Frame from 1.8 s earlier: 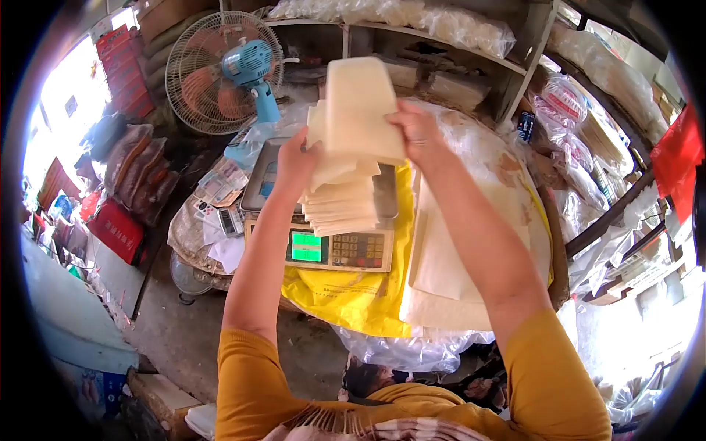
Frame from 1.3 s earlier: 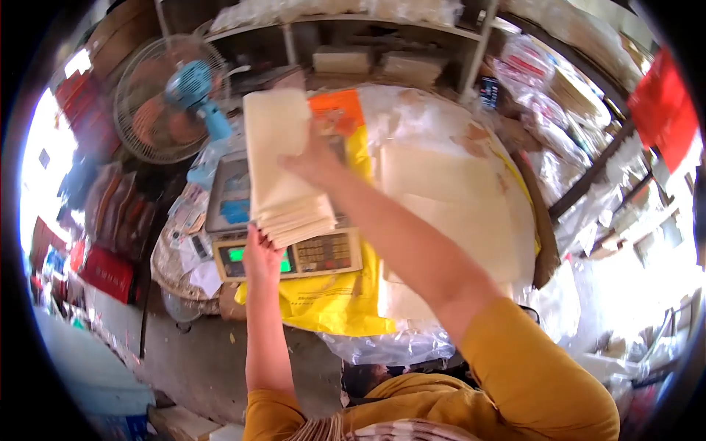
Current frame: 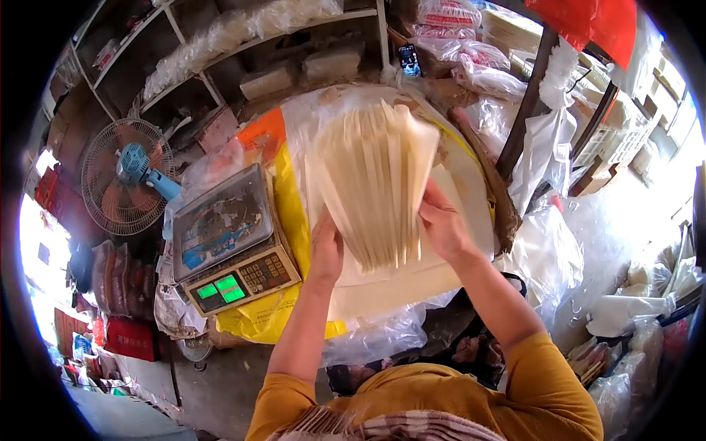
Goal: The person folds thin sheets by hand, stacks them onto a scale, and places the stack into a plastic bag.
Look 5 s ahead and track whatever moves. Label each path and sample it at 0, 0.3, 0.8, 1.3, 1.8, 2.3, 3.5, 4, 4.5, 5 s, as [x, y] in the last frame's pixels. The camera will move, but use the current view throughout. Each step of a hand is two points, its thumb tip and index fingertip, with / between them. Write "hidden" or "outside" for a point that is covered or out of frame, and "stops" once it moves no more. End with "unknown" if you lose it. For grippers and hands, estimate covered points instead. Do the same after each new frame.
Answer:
stack of folded cream sheets: [375, 185] [382, 193] [377, 197] [374, 198] [379, 210] stops
clear plastic bag: hidden hidden hidden hidden hidden [541, 158] [433, 287] [410, 308] [409, 296] [428, 342]
left hand: [330, 211]/[344, 196] [347, 206]/[359, 198] [352, 229]/[361, 223] [382, 216]/[381, 195] [408, 237]/[395, 206] [407, 239]/[402, 212] [404, 293]/[411, 278] [417, 316]/[414, 319] [360, 288]/[364, 298] [357, 339]/[355, 343]
right hand: [419, 191]/[404, 168] [417, 190]/[404, 181] [398, 229]/[390, 200] [385, 248]/[377, 240] [540, 206]/[540, 190] [539, 181]/[544, 182] [472, 267]/[474, 253] [417, 326]/[428, 323] [410, 352]/[404, 327] [473, 316]/[469, 313]

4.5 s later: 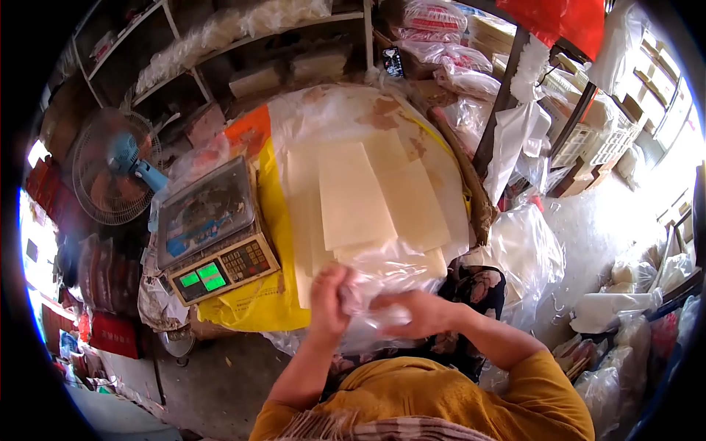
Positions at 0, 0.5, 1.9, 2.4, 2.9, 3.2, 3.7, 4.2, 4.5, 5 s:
stack of folded cream sheets: [355, 198] [355, 198] [372, 226] [335, 163] [356, 177] [337, 182] [359, 184] stops
clear plastic bag: [384, 281] [403, 328] [396, 259] [329, 132] [351, 161] [347, 162] [359, 183] [360, 195] stops
left hand: [334, 268]/[338, 279] [331, 320]/[329, 324] [331, 253]/[324, 238] [297, 160]/[308, 155] [321, 186]/[325, 185] [325, 97]/[332, 90] [339, 247]/[348, 243] [372, 266]/[379, 255] [378, 270]/[381, 262] [373, 266]/[377, 269]
right hand: [383, 332]/[377, 308] [446, 300]/[444, 299] [414, 239]/[395, 231] [366, 165]/[362, 164] [370, 194]/[370, 192] [399, 137]/[397, 128] [405, 239]/[406, 235] [382, 267]/[377, 264] [377, 249]/[370, 242] [380, 272]/[393, 270]

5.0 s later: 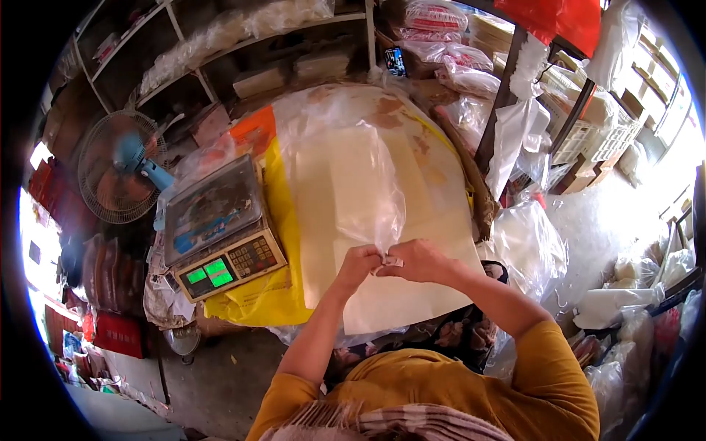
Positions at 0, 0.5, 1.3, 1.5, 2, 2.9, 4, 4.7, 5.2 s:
stack of folded cream sheets: [366, 185] [366, 185] [366, 185] [366, 185] [366, 185] [350, 202] stops
clear plastic bag: [371, 193] [368, 187] [369, 183] [368, 182] [370, 180] [351, 201] stops
flat cream sheet: [408, 289] [408, 289] [408, 289] [408, 289] [416, 277] [406, 123] [386, 144] stops
clear plastic bag: hidden hidden hidden hidden hidden [510, 137] [509, 149] [412, 284] [382, 278]
left hand: [378, 260]/[383, 262] [338, 241]/[338, 237] [373, 237]/[374, 233] [370, 237]/[373, 231] [384, 233]/[397, 206] [361, 268]/[382, 251] [378, 275]/[376, 235] [394, 269]/[396, 249] [350, 267]/[336, 245]
right hand: [385, 264]/[398, 262] [399, 232]/[398, 226] [389, 234]/[387, 224] [387, 239]/[383, 231] [465, 238]/[477, 226] [467, 142]/[470, 136] [501, 183]/[504, 183] [440, 243]/[446, 222] [418, 273]/[419, 274]

